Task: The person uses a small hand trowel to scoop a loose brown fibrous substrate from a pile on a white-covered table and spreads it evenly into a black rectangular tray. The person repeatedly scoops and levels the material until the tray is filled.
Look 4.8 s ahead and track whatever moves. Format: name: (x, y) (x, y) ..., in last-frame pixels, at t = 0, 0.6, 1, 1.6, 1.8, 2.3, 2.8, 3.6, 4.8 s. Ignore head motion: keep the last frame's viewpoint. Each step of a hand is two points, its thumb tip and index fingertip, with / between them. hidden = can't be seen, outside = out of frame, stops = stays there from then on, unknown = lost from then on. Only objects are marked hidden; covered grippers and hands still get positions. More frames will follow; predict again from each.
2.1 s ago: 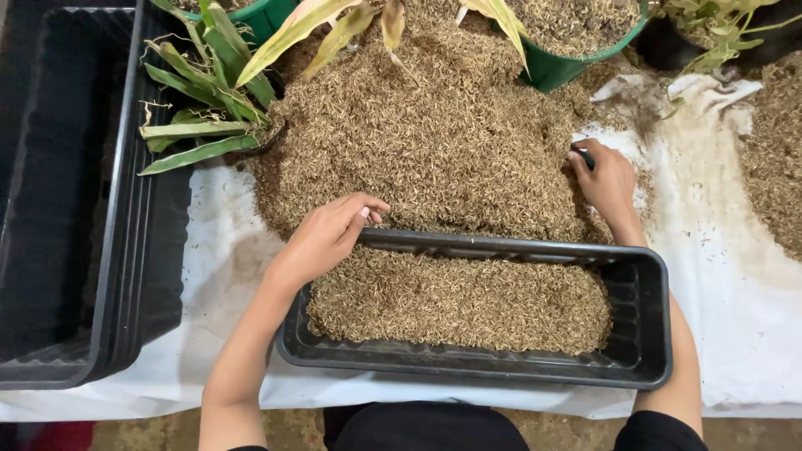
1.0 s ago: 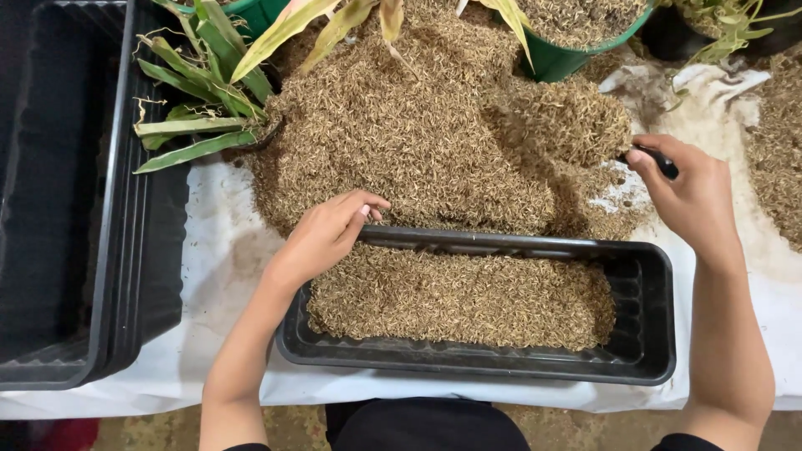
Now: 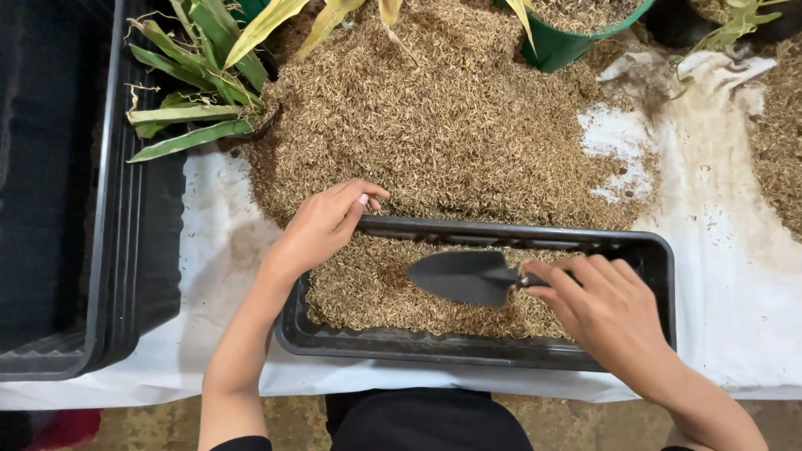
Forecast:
small black hand trowel: (491, 277) (596, 296) (737, 237) (589, 167) (592, 164) (633, 142) (624, 183) (493, 274) (591, 273)
black rectangular planter tray: (476, 294) (476, 294) (476, 294) (476, 294) (476, 294) (476, 294) (476, 294) (475, 293) (451, 297)
left hand: (361, 201)/(384, 199) (363, 205)/(385, 201) (364, 206)/(385, 206) (364, 208)/(381, 209) (364, 208)/(380, 209) (366, 205)/(387, 200) (365, 204)/(385, 200) (381, 228)/(394, 215) (363, 233)/(376, 221)
right hand: (530, 294)/(530, 263) (654, 312)/(646, 284) (756, 259)/(761, 249) (580, 168)/(584, 161) (582, 164)/(586, 157) (640, 145)/(645, 139) (639, 199)/(645, 183) (544, 287)/(547, 264) (637, 282)/(619, 263)

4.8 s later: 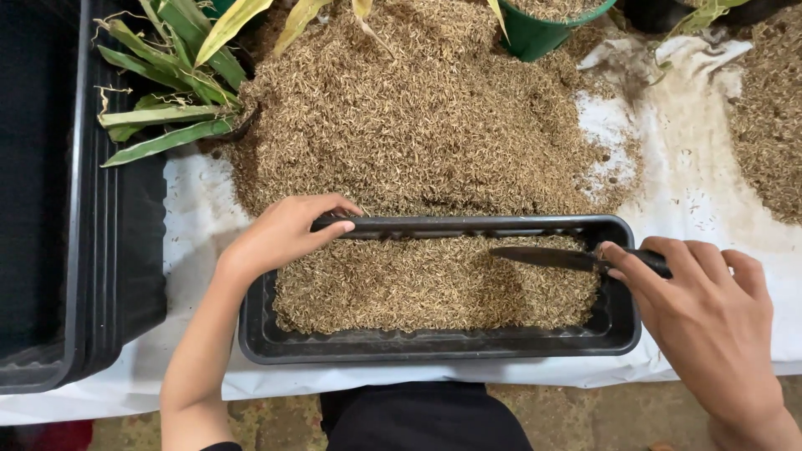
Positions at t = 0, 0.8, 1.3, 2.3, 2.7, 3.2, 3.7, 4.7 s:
small black hand trowel: (576, 259) (412, 278) (356, 282) (353, 321) (375, 301) (445, 286) (474, 291) (618, 298)
left hand: (349, 229)/(362, 217) (415, 207)/(417, 210) (407, 203)/(408, 211) (411, 205)/(414, 213) (412, 208)/(417, 213) (411, 208)/(413, 216) (412, 214)/(414, 222) (411, 215)/(412, 221)
right hand: (621, 265)/(603, 247) (472, 286)/(444, 282) (411, 292)/(393, 272) (437, 305)/(394, 300) (454, 298)/(410, 294) (485, 298)/(483, 283) (524, 317)/(510, 296) (655, 333)/(657, 311)

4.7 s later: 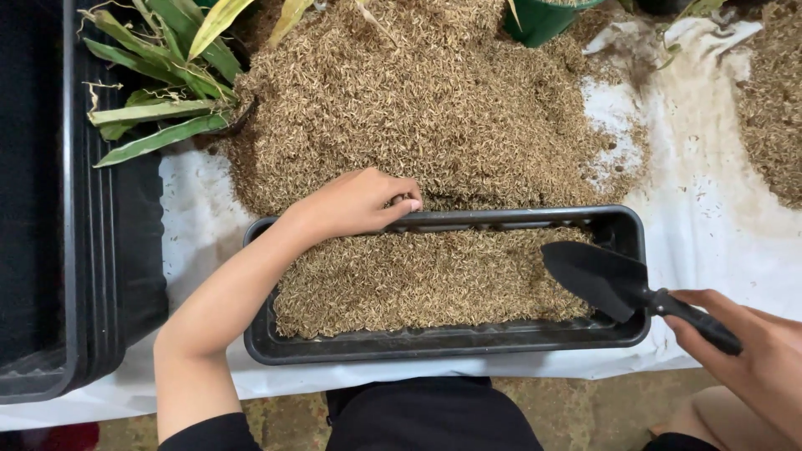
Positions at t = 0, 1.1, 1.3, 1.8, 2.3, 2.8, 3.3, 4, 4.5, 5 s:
small black hand trowel: (627, 289) (647, 280) (705, 172) (574, 103) (564, 124) (596, 117) (600, 108) (533, 186) (386, 256) (364, 285)
left hand: (415, 209)/(416, 215) (398, 196)/(418, 209) (394, 192)/(419, 204) (395, 184)/(416, 191) (395, 181)/(415, 186) (396, 187)/(419, 194) (396, 186)/(418, 194) (385, 142)/(407, 138) (385, 142)/(411, 141) (389, 152)/(412, 152)
right hand: (666, 325)/(666, 302) (716, 303)/(710, 268) (746, 202)/(758, 189) (591, 117)/(593, 114) (568, 124)/(564, 121) (611, 113)/(602, 116) (626, 107)/(617, 110) (560, 195)/(553, 179) (417, 266)/(426, 245) (406, 282)/(414, 260)

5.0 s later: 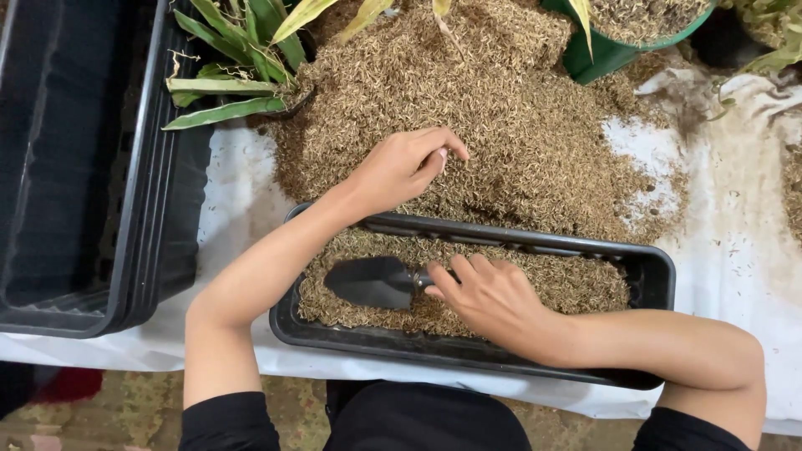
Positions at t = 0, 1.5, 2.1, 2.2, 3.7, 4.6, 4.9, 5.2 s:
small black hand trowel: (391, 282) (708, 250) (609, 184) (616, 183) (508, 264) (605, 305) (637, 293) (739, 225)
right hand: (432, 287)/(442, 266) (744, 267)/(740, 268) (599, 187)/(606, 180) (611, 184)/(615, 178) (548, 290)/(552, 262) (659, 338)/(655, 300) (705, 327)/(701, 294) (776, 252)/(782, 242)

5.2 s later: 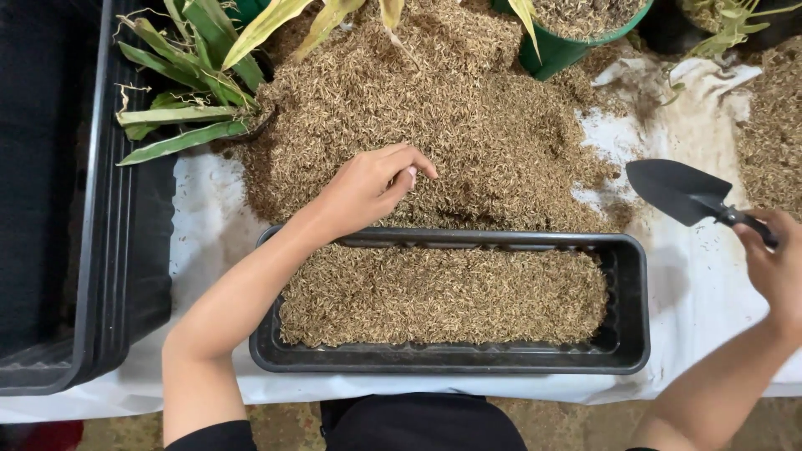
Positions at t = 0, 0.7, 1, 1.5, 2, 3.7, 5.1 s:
small black hand trowel: (702, 202) (579, 148) (596, 146) (617, 164) (568, 271) hidden (604, 129)
right hand: (738, 225)/(742, 215) (571, 150)/(569, 141) (602, 149)/(601, 142) (634, 172)/(633, 161) (592, 287)/(584, 255) unknown

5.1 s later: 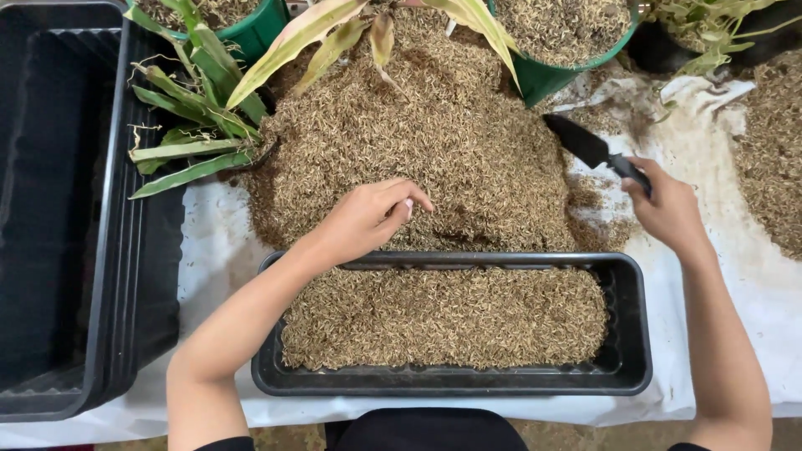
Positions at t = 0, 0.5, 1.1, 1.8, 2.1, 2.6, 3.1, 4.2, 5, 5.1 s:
small black hand trowel: (597, 150) (642, 147) (559, 160) (570, 161) (581, 165) (590, 157) (547, 211) (390, 301) (365, 306) (370, 321)
left hand: (410, 206)/(428, 210) (406, 203)/(424, 208) (402, 204)/(425, 207) (401, 203)/(424, 206) (405, 202)/(424, 207) (405, 200)/(423, 203) (399, 193)/(417, 193) (400, 192)/(391, 205) (398, 194)/(406, 202) (398, 194)/(407, 202)
right hand: (629, 182)/(629, 162) (672, 170)/(677, 160) (557, 169)/(557, 154) (573, 165)/(575, 155) (587, 170)/(587, 157) (607, 169)/(606, 154) (569, 228)/(567, 202) (437, 319)/(425, 292) (413, 323)/(399, 295) (416, 338)/(404, 308)

